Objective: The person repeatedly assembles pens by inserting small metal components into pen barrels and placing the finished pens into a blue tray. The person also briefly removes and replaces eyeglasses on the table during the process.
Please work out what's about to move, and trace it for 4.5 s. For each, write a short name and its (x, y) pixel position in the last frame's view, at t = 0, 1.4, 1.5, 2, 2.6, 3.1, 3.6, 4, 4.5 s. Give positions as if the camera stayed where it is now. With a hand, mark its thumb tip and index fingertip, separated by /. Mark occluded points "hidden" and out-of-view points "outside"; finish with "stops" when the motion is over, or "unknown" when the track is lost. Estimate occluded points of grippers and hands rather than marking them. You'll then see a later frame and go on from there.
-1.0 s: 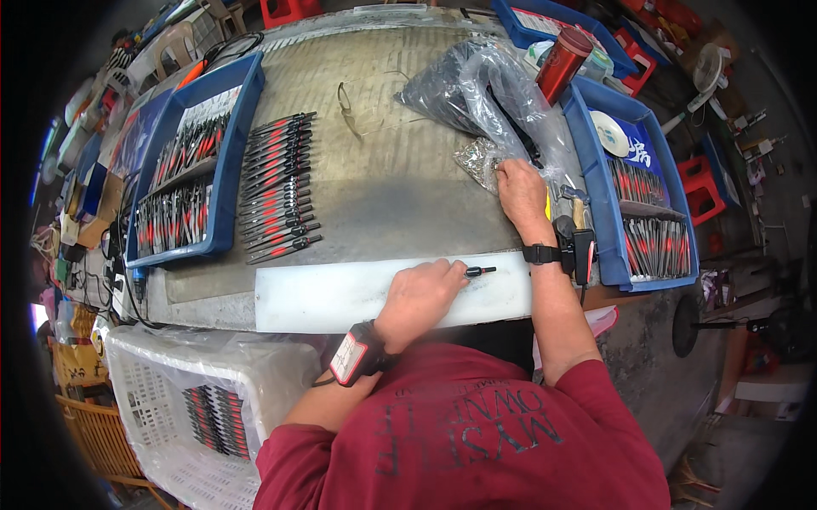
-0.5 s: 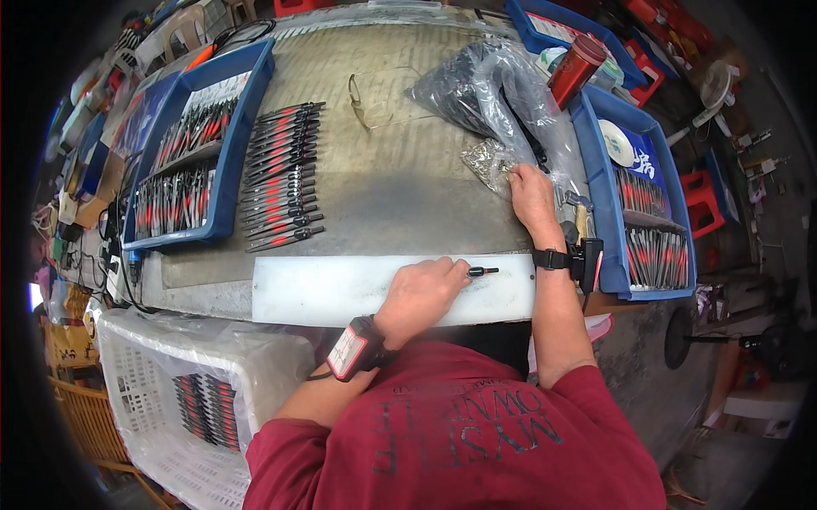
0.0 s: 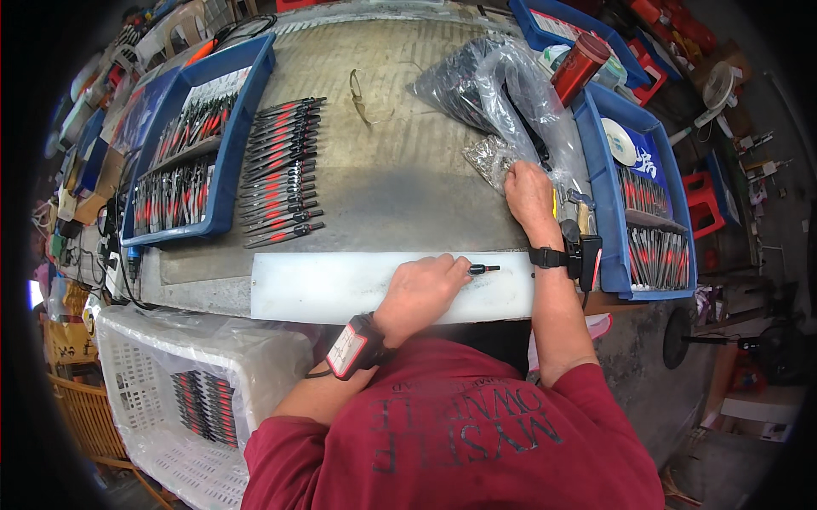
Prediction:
right hand: (510, 171)/(513, 171) (490, 266)/(491, 261) (491, 267)/(492, 262) (491, 269)/(491, 265) (491, 270)/(497, 266) (514, 174)/(513, 166) (507, 181)/(509, 177) (513, 179)/(515, 175) (508, 179)/(508, 174)

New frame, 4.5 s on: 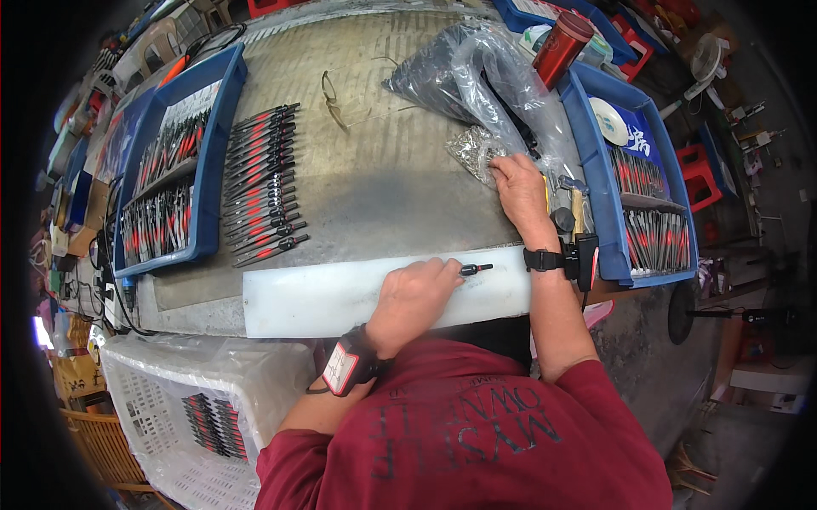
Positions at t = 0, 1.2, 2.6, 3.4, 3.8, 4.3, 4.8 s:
small metal component: hidden (505, 204) (480, 265) (477, 265) (476, 262) hidden hidden
left hand: (457, 282)/(447, 277) (457, 280)/(449, 272) (458, 281)/(448, 274) (458, 280)/(449, 275) (457, 277)/(450, 268) (459, 282)/(454, 270) (461, 279)/(460, 262)
right hand: (495, 169)/(495, 164) (507, 200)/(503, 201) (485, 272)/(487, 267) (481, 269)/(484, 264) (483, 263)/(490, 248) (477, 266)/(473, 263) (479, 260)/(477, 260)

